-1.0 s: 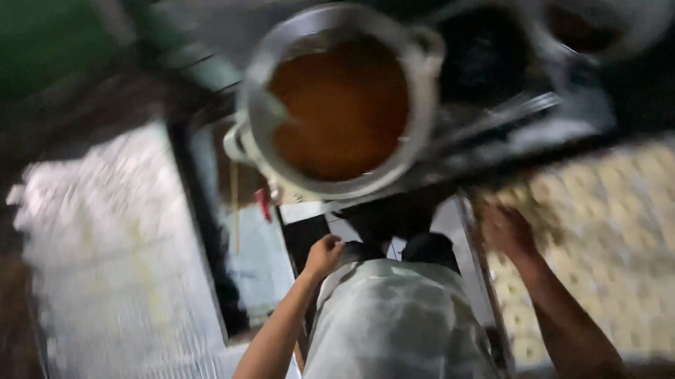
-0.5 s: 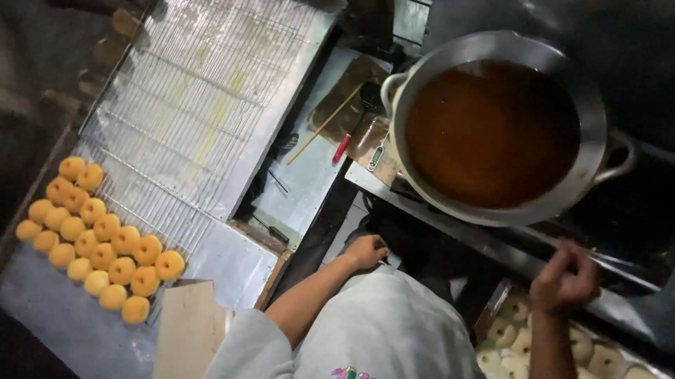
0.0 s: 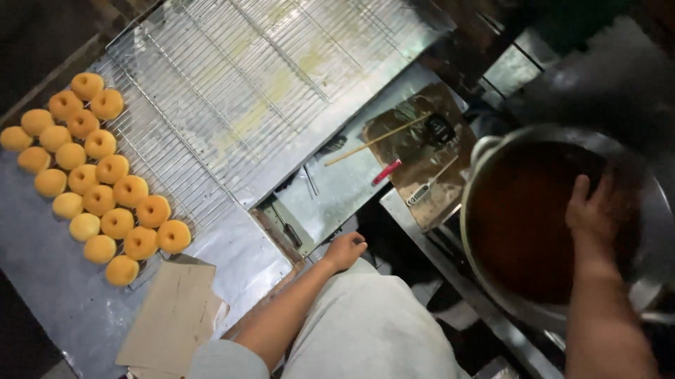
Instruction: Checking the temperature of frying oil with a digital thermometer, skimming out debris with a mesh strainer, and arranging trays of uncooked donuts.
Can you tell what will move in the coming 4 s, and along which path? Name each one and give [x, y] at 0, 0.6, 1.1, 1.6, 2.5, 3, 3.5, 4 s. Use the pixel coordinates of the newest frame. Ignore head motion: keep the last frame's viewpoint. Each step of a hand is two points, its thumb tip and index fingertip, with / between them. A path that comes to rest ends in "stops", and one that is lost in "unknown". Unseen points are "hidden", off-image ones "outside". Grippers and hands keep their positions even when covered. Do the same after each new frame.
black slotted spatula with red handle: [413, 149] [413, 149] [418, 141] [416, 138] [501, 154] [562, 227] [561, 233] [549, 231]
left hand: [366, 244]/[365, 242] [380, 168]/[379, 169] [398, 163]/[397, 161] [393, 166]/[395, 154] [481, 173]/[467, 179] [509, 271]/[494, 270] [509, 278]/[496, 279] [502, 272]/[494, 272]
right hand: [584, 180]/[613, 163] [583, 191]/[591, 187] [529, 243]/[552, 232] [482, 263]/[492, 257] outside outside [502, 377]/outside outside

